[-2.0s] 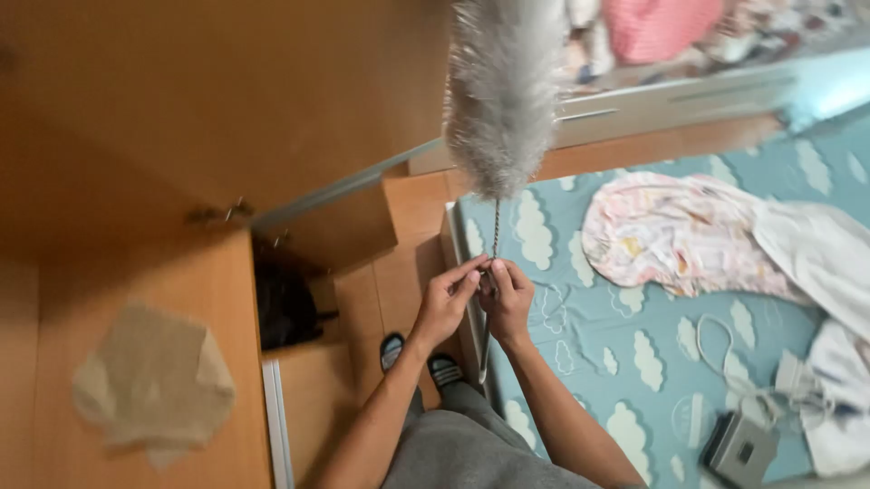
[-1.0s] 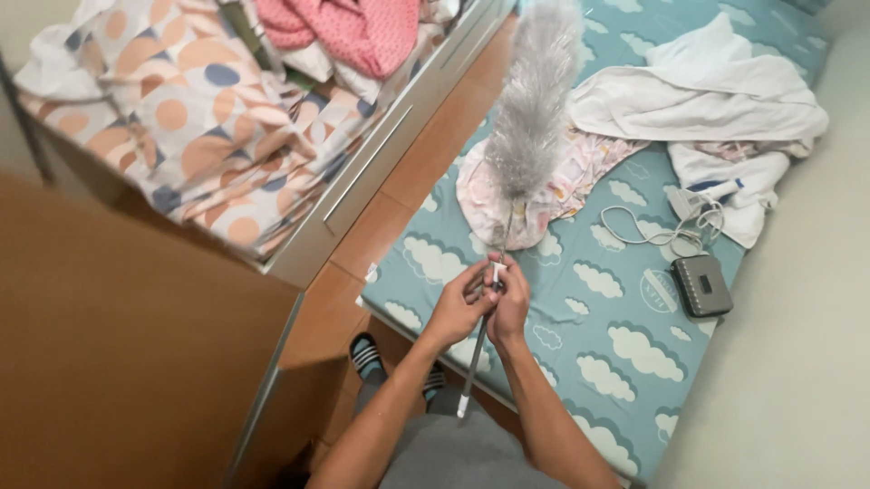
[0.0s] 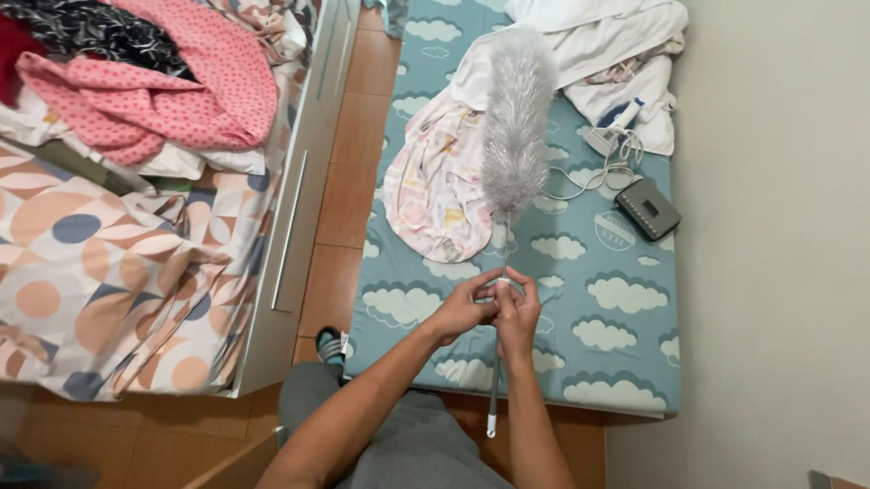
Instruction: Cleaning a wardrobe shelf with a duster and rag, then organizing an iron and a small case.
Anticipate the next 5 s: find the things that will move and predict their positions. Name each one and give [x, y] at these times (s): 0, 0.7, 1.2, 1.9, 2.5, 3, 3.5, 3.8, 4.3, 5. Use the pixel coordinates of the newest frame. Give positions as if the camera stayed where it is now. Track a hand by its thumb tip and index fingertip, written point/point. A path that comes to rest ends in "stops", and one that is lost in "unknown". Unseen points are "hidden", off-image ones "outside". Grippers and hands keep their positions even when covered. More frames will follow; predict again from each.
grey fluffy duster: [511, 187] [436, 85] [451, 103] [470, 136] [481, 127] [470, 110] [506, 82] [511, 85] [523, 88] [530, 90]
left hand: [498, 305]/[503, 270] [395, 150]/[413, 131] [387, 157]/[414, 141] [385, 183]/[417, 170] [400, 178]/[431, 161] [414, 154]/[435, 144] [428, 102]/[450, 94] [443, 113]/[464, 106] [479, 116]/[495, 105] [510, 150]/[519, 145]
right hand: [501, 284]/[506, 271] [402, 135]/[410, 129] [402, 148]/[413, 144] [399, 174]/[413, 166] [410, 160]/[425, 152] [420, 135]/[431, 132] [440, 102]/[451, 102] [465, 112]/[473, 112] [513, 130]/[520, 132] [541, 166]/[554, 172]

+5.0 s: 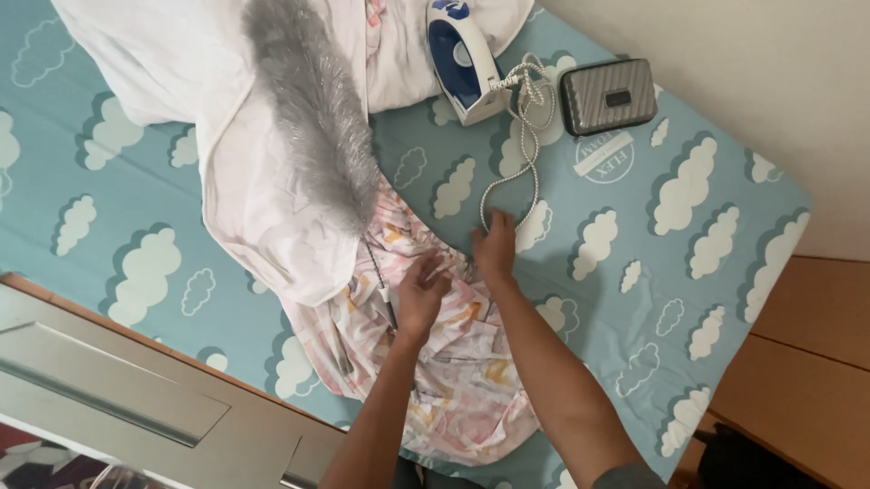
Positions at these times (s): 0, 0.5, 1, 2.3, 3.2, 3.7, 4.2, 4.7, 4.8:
blue and white corded iron: [465, 58] [466, 70] [477, 104] [471, 181] [610, 387] outside outside outside outside
left hand: [446, 280]/[434, 251] [476, 264]/[479, 252] [514, 361]/[517, 367] [497, 207]/[478, 180] outside/[630, 472] outside outside outside outside
right hand: [473, 225]/[491, 210] [478, 330]/[474, 318] [523, 293]/[512, 278] [537, 318]/[533, 304] outside/[665, 479] outside outside outside outside

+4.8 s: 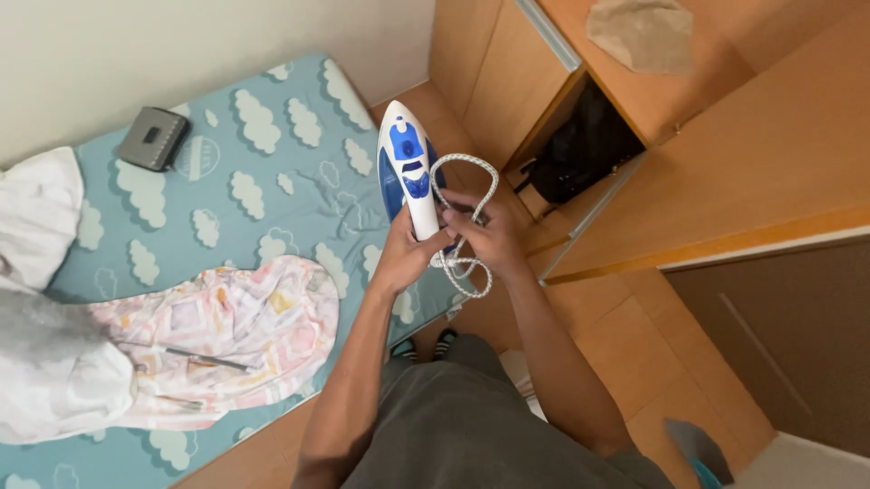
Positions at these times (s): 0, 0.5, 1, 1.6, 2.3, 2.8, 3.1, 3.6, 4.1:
blue and white corded iron: [411, 177] [513, 147] [556, 147] [606, 140] [635, 70] outside outside outside outside
left hand: [453, 232]/[443, 204] [547, 206]/[540, 183] [579, 204]/[573, 186] [608, 201]/[607, 181] [601, 109]/[615, 104] outside outside outside outside
right hand: [448, 213]/[442, 192] [544, 183]/[539, 167] [599, 173]/[599, 162] [632, 185]/[639, 171] [603, 155]/[613, 156] outside outside outside [631, 4]/outside

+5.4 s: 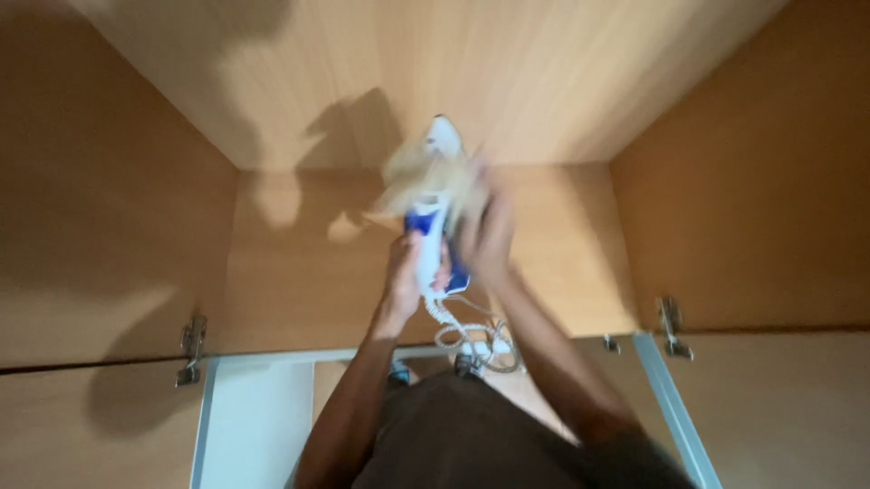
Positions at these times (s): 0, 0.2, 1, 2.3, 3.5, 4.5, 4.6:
blue and white corded iron: [435, 217] [433, 204] [405, 175] [449, 220] [378, 140] [466, 220] [455, 218]
beige rag: [432, 179] [482, 161] [457, 199] [471, 115] [448, 217] [509, 131] [492, 141]
left hand: [429, 238]/[450, 249] [405, 236]/[439, 261] [373, 217]/[410, 237] [465, 242]/[466, 256] [434, 192]/[432, 196] [447, 245]/[466, 265] [436, 236]/[458, 260]
right hand: [474, 201]/[482, 166] [470, 196]/[486, 161] [435, 240]/[431, 216] [470, 141]/[460, 122] [455, 237]/[440, 229] [524, 145]/[505, 133] [514, 180]/[494, 166]

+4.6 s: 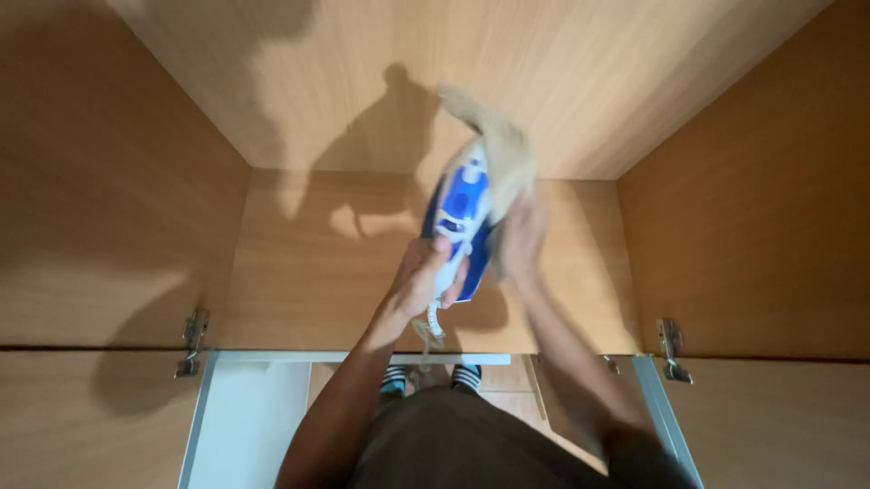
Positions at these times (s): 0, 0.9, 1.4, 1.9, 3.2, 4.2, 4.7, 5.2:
blue and white corded iron: [459, 224] [483, 211] [468, 239] [433, 205] [424, 202] [400, 195] [372, 194] [412, 204]
beige rag: [500, 152] [521, 274] [519, 171] [492, 182] [508, 253] [458, 263] stops
left hand: [440, 240]/[461, 266] [466, 202]/[470, 214] [437, 213]/[444, 228] [394, 195]/[422, 188] [386, 205]/[410, 222] [411, 201]/[411, 207] [365, 193]/[365, 210] [379, 195]/[385, 226]
right hand: [520, 190]/[501, 177] [512, 187]/[488, 185] [521, 138]/[484, 147] [492, 188]/[480, 165] [465, 211]/[433, 196] [445, 284]/[439, 283] [502, 260]/[501, 260] [467, 223]/[458, 217]

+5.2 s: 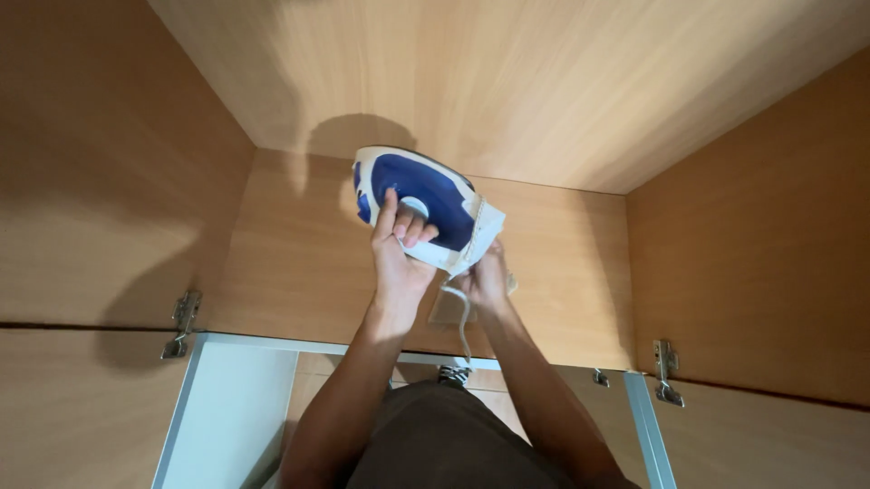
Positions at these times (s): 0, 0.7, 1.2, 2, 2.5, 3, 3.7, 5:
blue and white corded iron: [424, 206] [416, 198] [389, 226] [415, 267] stops
left hand: [390, 193]/[393, 226] [381, 194]/[400, 214] [403, 210]/[401, 219] [415, 241]/[414, 241] [448, 247]/[458, 252] [437, 221]/[439, 233] [377, 182]/[377, 207] [378, 189]/[382, 197]
right hand: [475, 228]/[466, 221] [451, 272]/[438, 269] [504, 263]/[500, 255] [474, 247]/[472, 242] [474, 255]/[473, 233] [523, 265]/[523, 267] [594, 237]/[588, 242] [577, 216]/[568, 224]

